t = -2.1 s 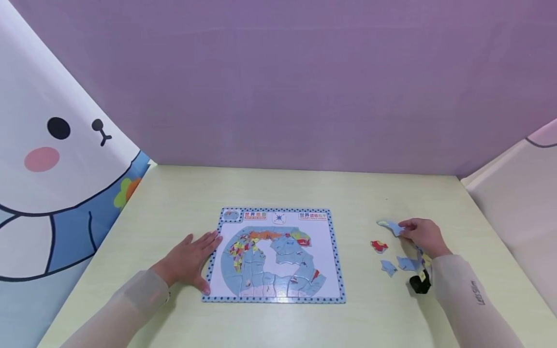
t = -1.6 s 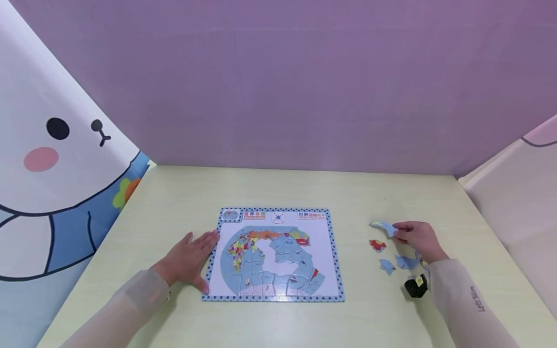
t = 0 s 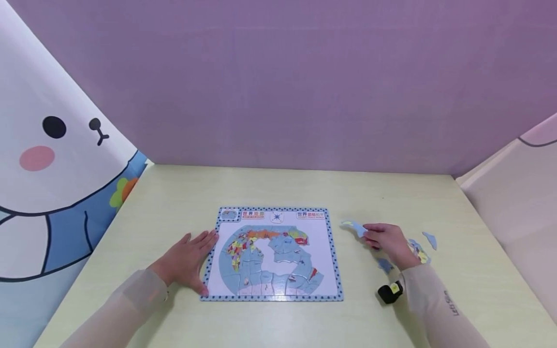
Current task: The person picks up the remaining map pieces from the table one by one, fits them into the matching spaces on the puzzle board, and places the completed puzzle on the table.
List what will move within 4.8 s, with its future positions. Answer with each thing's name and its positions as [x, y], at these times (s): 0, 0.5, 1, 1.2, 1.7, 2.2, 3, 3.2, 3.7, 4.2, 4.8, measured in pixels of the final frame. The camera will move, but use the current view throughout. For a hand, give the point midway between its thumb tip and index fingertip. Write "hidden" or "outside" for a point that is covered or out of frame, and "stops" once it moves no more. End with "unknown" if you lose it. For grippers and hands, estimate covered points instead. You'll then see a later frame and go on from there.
curved light blue puzzle piece: [356, 227] [348, 225] [336, 225] [333, 226] [328, 228] [324, 228] [315, 229] [314, 230] [311, 231] stops
right hand: [362, 231] [354, 229] [342, 229] [339, 230] [334, 231] [331, 232] [321, 231] [319, 232] [317, 235] [315, 238] [314, 239]

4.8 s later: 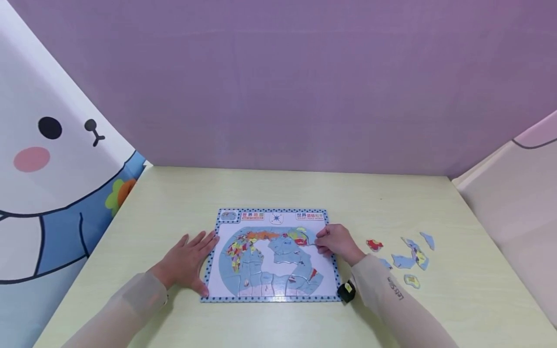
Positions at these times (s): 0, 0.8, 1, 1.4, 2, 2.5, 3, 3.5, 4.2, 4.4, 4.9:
right hand: [313, 240] [312, 242] [311, 242] [306, 236] [308, 233] [320, 233] [344, 235] [358, 237] [375, 240] [378, 241] [378, 245]

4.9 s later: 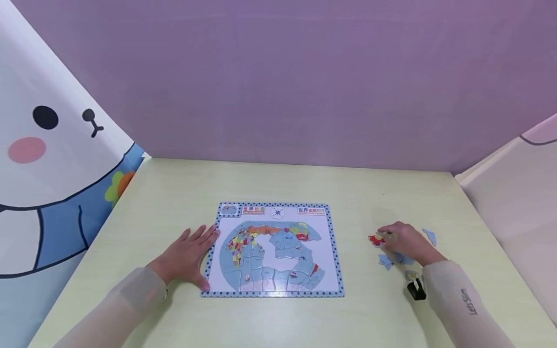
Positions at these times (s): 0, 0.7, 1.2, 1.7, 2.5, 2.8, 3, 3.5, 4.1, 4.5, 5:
red and yellow puzzle piece: [377, 240] [378, 238] [376, 238] [376, 240] [372, 241] [371, 242] [367, 242] [357, 238] [345, 238] [339, 236] [331, 231]
right hand: [379, 242] [378, 242] [376, 243] [375, 244] [371, 243] [370, 243] [369, 241] [359, 237] [347, 236] [340, 235] [333, 229]

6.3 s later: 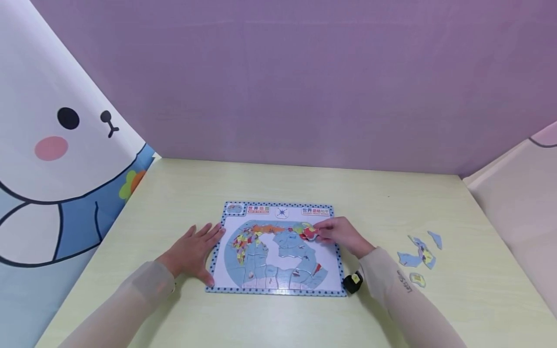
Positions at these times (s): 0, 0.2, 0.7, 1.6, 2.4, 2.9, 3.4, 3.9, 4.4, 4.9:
red and yellow puzzle piece: [310, 233] [307, 234] [299, 234] [284, 237] [274, 235] [270, 237] [266, 237] stops
right hand: [314, 231] [311, 232] [303, 232] [286, 234] [276, 232] [272, 234] [269, 234] stops

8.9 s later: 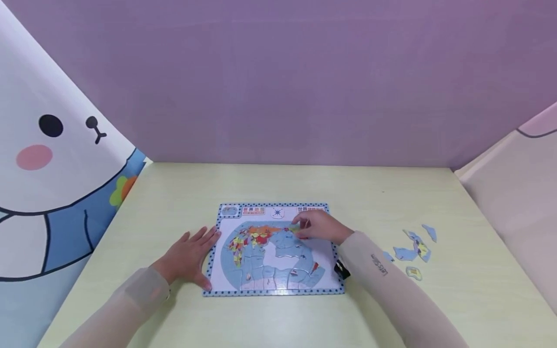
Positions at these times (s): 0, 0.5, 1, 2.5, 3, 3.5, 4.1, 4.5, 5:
right hand: [291, 232] [317, 231] [345, 234] [406, 253] [405, 257] [402, 257] [403, 257] [405, 253] [400, 249]

